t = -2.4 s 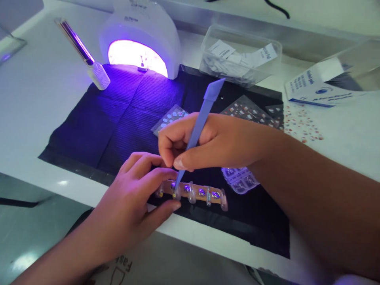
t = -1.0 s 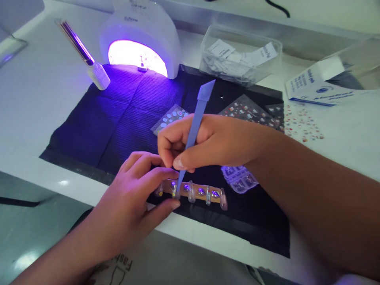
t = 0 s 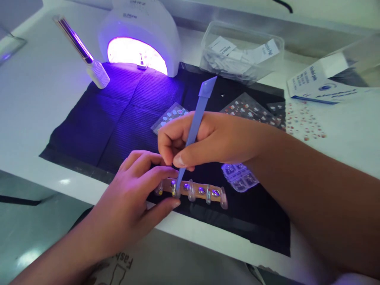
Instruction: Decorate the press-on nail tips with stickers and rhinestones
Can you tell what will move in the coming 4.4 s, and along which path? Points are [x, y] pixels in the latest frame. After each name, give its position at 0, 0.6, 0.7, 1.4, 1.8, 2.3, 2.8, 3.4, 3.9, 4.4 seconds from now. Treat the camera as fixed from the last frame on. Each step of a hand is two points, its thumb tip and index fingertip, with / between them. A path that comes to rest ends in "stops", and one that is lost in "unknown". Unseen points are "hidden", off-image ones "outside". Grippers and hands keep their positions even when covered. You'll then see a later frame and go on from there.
blue tweezers: [195, 131] [195, 131] [195, 131] [197, 128] [251, 110] [226, 213] [205, 196] [205, 202] stops
left hand: [174, 193]/[179, 177] [176, 193]/[179, 177] [175, 193]/[179, 177] [175, 191]/[178, 175] [175, 198]/[179, 171] [165, 186]/[177, 197] [165, 189]/[177, 198] [162, 200]/[179, 196] [160, 195]/[174, 191] [159, 196]/[175, 196]
right hand: [177, 160]/[173, 167] [176, 161]/[173, 168] [175, 160]/[173, 168] [178, 156]/[179, 160] [191, 143]/[205, 145] [183, 218]/[200, 201] [175, 198]/[184, 196] [175, 192]/[177, 188] [176, 193]/[184, 195] [177, 191]/[186, 196]

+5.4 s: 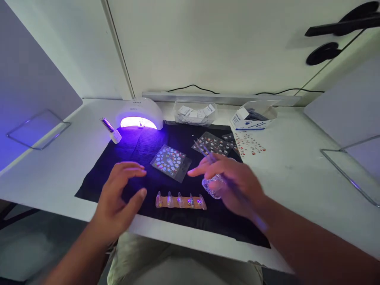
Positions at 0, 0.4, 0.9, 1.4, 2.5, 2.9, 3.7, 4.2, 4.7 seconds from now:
blue tweezers: [235, 190] [256, 153] [264, 163] [234, 189] [273, 171] [276, 169] [299, 169] [276, 170] [253, 178]
white and colorful sticker sheet: [169, 162] [173, 160] [175, 153] [183, 158] [219, 145] [220, 144] [225, 145] [206, 157] [194, 162]
wooden holder strip with pinkish nail tips: [140, 126] [140, 126] [140, 126] [140, 126] hidden hidden [172, 139] [176, 136] [176, 136]
left hand: [144, 183]/[147, 172] [169, 171]/[177, 146] [173, 157]/[176, 148] [183, 167]/[179, 130] [144, 127]/[138, 123] [144, 135]/[139, 132] [161, 146]/[159, 142] [178, 154]/[176, 126] [187, 166]/[198, 150]
right hand: [204, 182]/[202, 182] [269, 142]/[230, 137] [234, 152]/[232, 143] [215, 194]/[199, 181] [249, 153]/[241, 151] [251, 151]/[243, 149] [270, 153]/[259, 149] [258, 171]/[243, 164] [239, 183]/[221, 172]

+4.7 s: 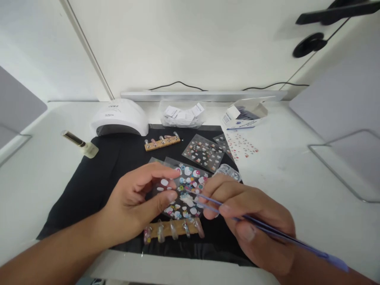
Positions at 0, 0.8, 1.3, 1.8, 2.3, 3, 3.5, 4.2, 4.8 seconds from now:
blue tweezers: [261, 226] [259, 229] [252, 220] [239, 206] [240, 214] [238, 221] [240, 225] [212, 196] [224, 218]
white and colorful sticker sheet: [181, 191] [182, 190] [181, 196] [173, 212] [173, 203] [178, 210] [183, 217] [169, 205] [167, 193]
left hand: [173, 192]/[184, 175] [176, 199]/[186, 190] [179, 203]/[187, 194] [174, 211]/[184, 194] [173, 204]/[175, 194] [172, 207]/[180, 205] [175, 215]/[182, 212] [172, 193]/[173, 159] [176, 198]/[177, 175]
right hand: [241, 228]/[217, 215] [237, 228]/[213, 221] [239, 223]/[219, 211] [228, 209]/[215, 213] [227, 216]/[210, 213] [220, 222]/[204, 225] [233, 234]/[213, 231] [213, 189]/[207, 199] [216, 219]/[201, 219]

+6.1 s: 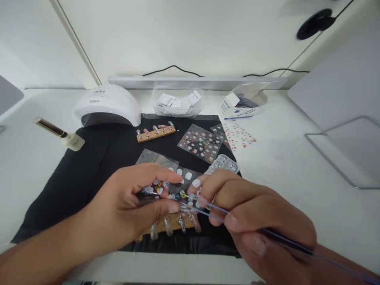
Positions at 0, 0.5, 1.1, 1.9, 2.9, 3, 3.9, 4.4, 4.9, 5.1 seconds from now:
blue tweezers: [279, 240] [270, 226] [262, 224] [260, 213] [257, 211] [257, 212] [250, 211] [251, 211] [250, 209] [249, 208]
white and colorful sticker sheet: [177, 192] [173, 187] [179, 189] [180, 193] [179, 197] [179, 197] [173, 201] [171, 204] stops
left hand: [177, 202]/[180, 184] [169, 195]/[182, 181] [173, 193]/[184, 191] [172, 198]/[182, 198] [173, 200]/[182, 204] [174, 201]/[183, 204] [172, 204]/[180, 202] [171, 202]/[179, 195] [171, 205]/[179, 200] [172, 205]/[179, 201]
right hand: [247, 236]/[222, 237] [238, 224]/[215, 225] [232, 221]/[215, 229] [237, 219]/[216, 230] [235, 222]/[212, 225] [234, 220]/[213, 227] [229, 217]/[216, 230] [229, 214]/[216, 233] [235, 217]/[211, 213] [231, 218]/[208, 213]

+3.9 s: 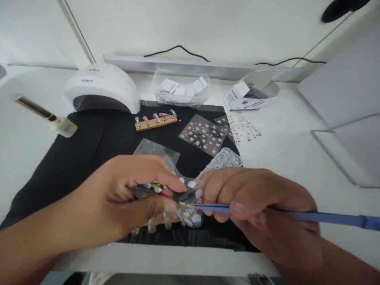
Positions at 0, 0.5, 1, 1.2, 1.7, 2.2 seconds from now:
right hand: [249, 219]/[233, 235] [249, 216]/[233, 238] [257, 220]/[229, 216] [252, 220]/[225, 215] [240, 207]/[223, 220] [242, 213]/[231, 237]

